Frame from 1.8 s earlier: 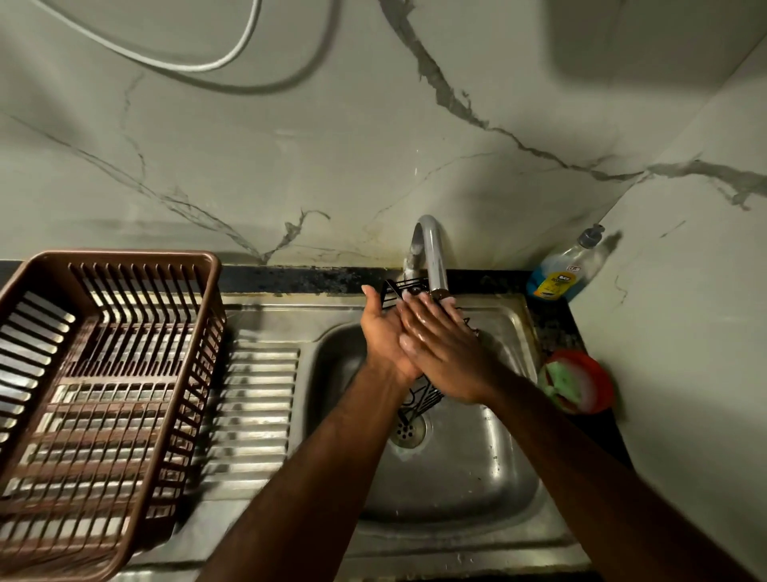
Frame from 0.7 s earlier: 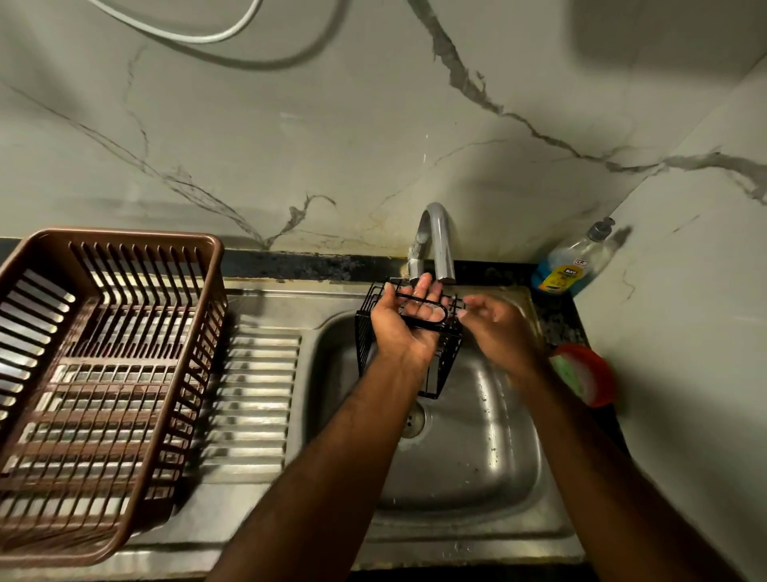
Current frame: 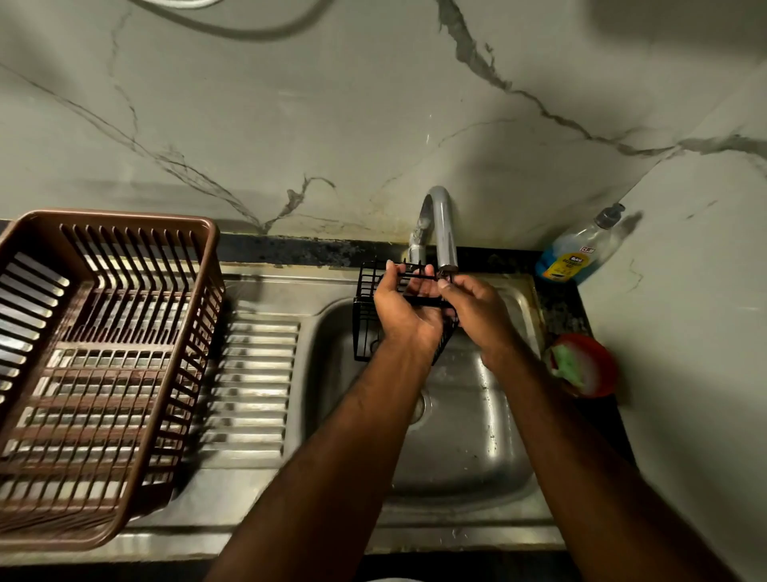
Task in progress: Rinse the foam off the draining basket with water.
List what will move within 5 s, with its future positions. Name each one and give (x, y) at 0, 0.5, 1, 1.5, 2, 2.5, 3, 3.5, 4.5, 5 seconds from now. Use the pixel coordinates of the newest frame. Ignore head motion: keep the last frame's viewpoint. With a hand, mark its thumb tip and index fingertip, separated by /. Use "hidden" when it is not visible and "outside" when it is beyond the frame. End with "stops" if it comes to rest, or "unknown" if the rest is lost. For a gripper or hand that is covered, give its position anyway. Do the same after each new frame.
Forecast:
black wire draining basket: (401, 313) (403, 315) (383, 331) (383, 320) (378, 319) (382, 324) (397, 317) (418, 325) (407, 353) (418, 323)
left hand: (401, 264)/(415, 270) (404, 273)/(418, 273) (384, 285)/(399, 290) (381, 268)/(393, 272) (368, 270)/(380, 273) (370, 279)/(384, 284) (377, 277)/(405, 282) (392, 284)/(423, 301) (346, 323)/(364, 348) (334, 274)/(346, 309)
right hand: (441, 283)/(435, 282) (428, 304)/(435, 288) (454, 307)/(438, 290) (434, 277)/(438, 271) (420, 282)/(407, 256) (434, 306)/(427, 301) (442, 266)/(446, 269) (414, 274)/(411, 292) (422, 290)/(406, 275) (460, 268)/(454, 280)

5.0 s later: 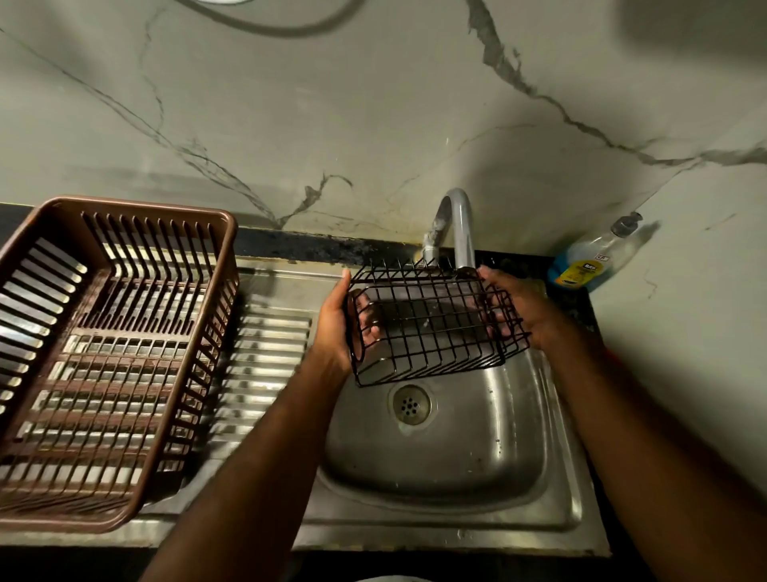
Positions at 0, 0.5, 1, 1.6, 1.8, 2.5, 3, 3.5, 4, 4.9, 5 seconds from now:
black wire draining basket: (434, 324) (483, 323) (508, 352) (475, 370) (477, 375) (473, 384) (480, 357) (473, 359) (483, 349) (497, 330) (502, 329)
left hand: (352, 272)/(364, 306) (423, 275)/(432, 294) (485, 265)/(441, 269) (515, 288)/(478, 245) (527, 303)/(490, 274) (473, 289)/(475, 285) (465, 296)/(457, 270) (464, 269)/(465, 267) (465, 300)/(459, 272) (501, 323)/(477, 266) (489, 334)/(463, 273)
right hand: (478, 271)/(470, 283) (524, 267)/(524, 276) (556, 324)/(569, 328) (511, 393)/(536, 394) (509, 407)/(526, 376) (523, 417)/(512, 406) (521, 385)/(516, 383) (515, 390)/(508, 391) (518, 372)/(520, 377) (532, 361)/(527, 362) (527, 362)/(525, 361)

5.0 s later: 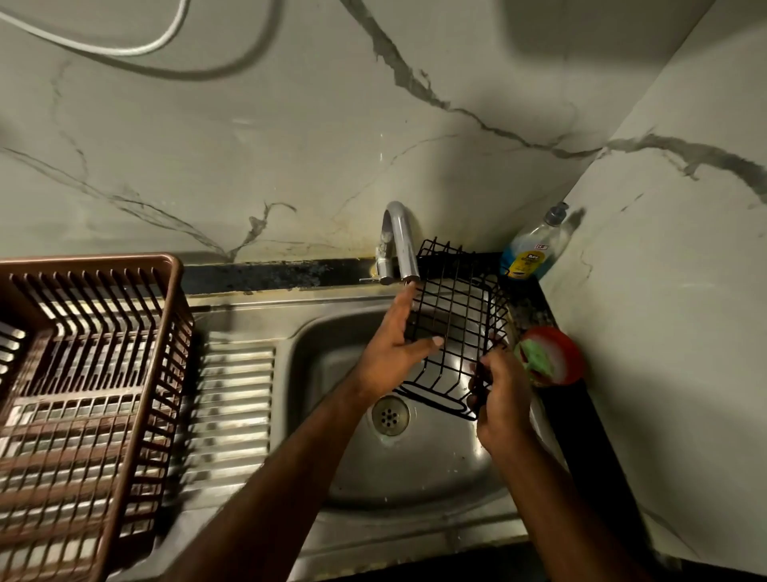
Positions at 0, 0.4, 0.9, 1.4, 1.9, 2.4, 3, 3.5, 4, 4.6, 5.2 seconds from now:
black wire draining basket: (453, 330) (435, 338) (431, 357) (432, 354) (418, 349) (422, 358) (416, 341) (392, 351) (394, 348) (392, 329) (379, 325)
left hand: (440, 337)/(410, 282) (422, 291)/(402, 268) (421, 279)/(403, 262) (413, 323)/(398, 294) (399, 293)/(400, 312) (405, 294)/(392, 314) (430, 311)/(367, 325) (374, 330)/(330, 311) (355, 339)/(355, 309) (343, 318)/(347, 302) (327, 316)/(333, 303)
right hand: (479, 358)/(478, 357) (467, 376)/(471, 364) (468, 381)/(477, 350) (461, 373)/(478, 342) (417, 369)/(450, 319) (406, 394)/(437, 334) (419, 414)/(408, 364) (400, 310)/(386, 300) (367, 286)/(361, 276) (377, 315)/(370, 286) (388, 383)/(384, 383)

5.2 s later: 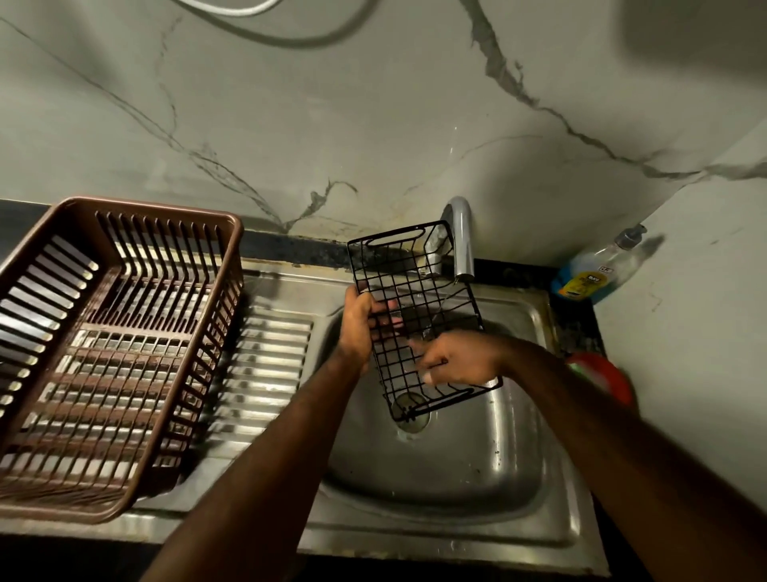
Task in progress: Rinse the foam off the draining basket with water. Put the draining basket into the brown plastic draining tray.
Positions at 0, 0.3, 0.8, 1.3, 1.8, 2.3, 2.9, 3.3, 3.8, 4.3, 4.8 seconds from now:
black wire draining basket: (422, 318) (434, 329) (419, 332) (408, 339) (400, 360) (396, 365) (400, 383) (406, 395) (426, 403) (429, 437) (428, 407)
left hand: (371, 300)/(380, 288) (386, 308)/(404, 299) (369, 310)/(386, 318) (362, 315)/(365, 314) (357, 334)/(353, 335) (354, 339)/(353, 341) (355, 352)/(363, 359) (355, 362)/(369, 372) (384, 364)/(389, 372) (387, 425)/(392, 438) (413, 404)/(387, 403)
right hand: (422, 378)/(417, 378) (426, 298)/(419, 295) (411, 396)/(384, 342) (437, 289)/(431, 283) (421, 282)/(419, 273) (414, 263)/(413, 261) (436, 309)/(432, 311) (470, 334)/(477, 339) (461, 406)/(452, 384) (469, 428)/(461, 412) (464, 398)/(473, 381)

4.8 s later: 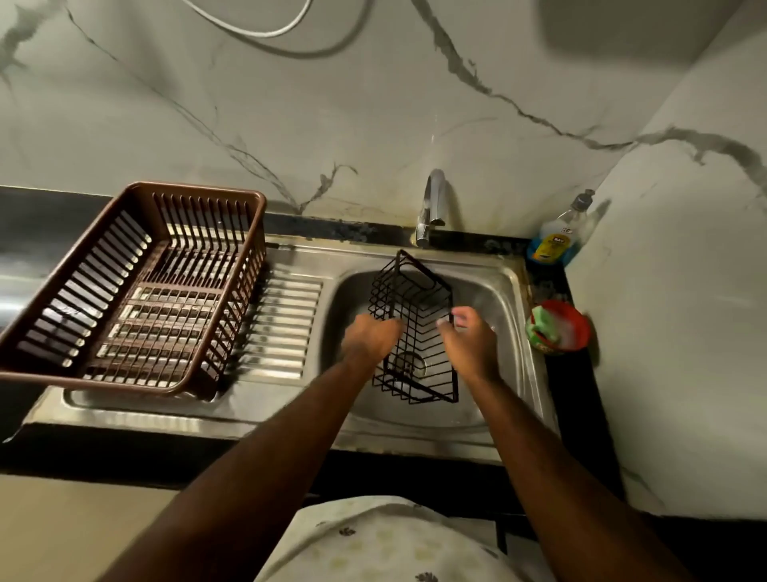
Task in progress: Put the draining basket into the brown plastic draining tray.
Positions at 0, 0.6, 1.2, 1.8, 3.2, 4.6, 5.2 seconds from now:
black wire draining basket: (412, 330) (414, 327) (407, 319) (409, 354) (425, 329) (411, 323) (352, 315)
left hand: (399, 324)/(380, 330) (380, 299)/(378, 319) (393, 293)/(379, 308) (398, 319)/(389, 334) (413, 326)/(396, 335) (406, 305)/(378, 300) (338, 294)/(323, 288)
right hand: (440, 320)/(449, 311) (454, 313)/(444, 304) (440, 299)/(437, 315) (435, 339)/(438, 351) (450, 339)/(451, 337) (437, 313)/(438, 313) (379, 300)/(383, 301)

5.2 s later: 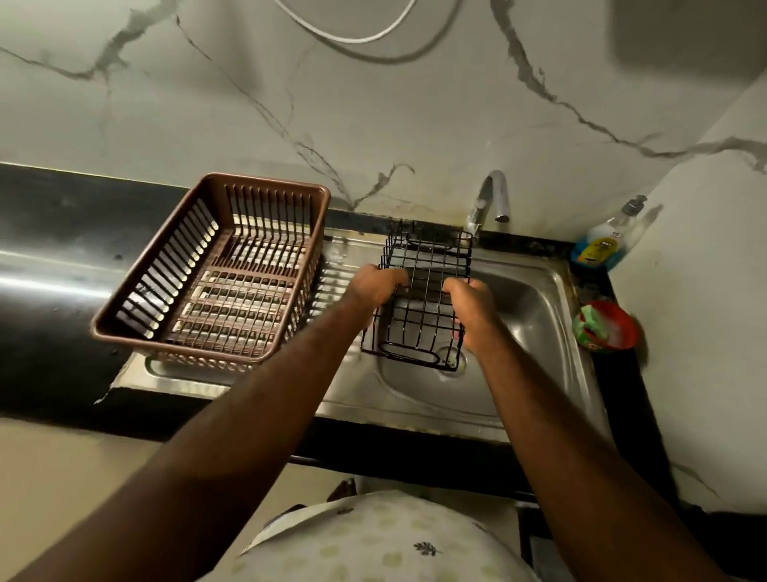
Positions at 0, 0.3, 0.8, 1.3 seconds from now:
black wire draining basket: (418, 300) (358, 257) (238, 226) (220, 272)
left hand: (408, 279)/(388, 275) (342, 241)/(329, 246) (213, 214)/(206, 215) (201, 256)/(186, 261)
right hand: (445, 286)/(447, 288) (377, 248)/(380, 248) (246, 216)/(260, 217) (229, 245)/(246, 255)

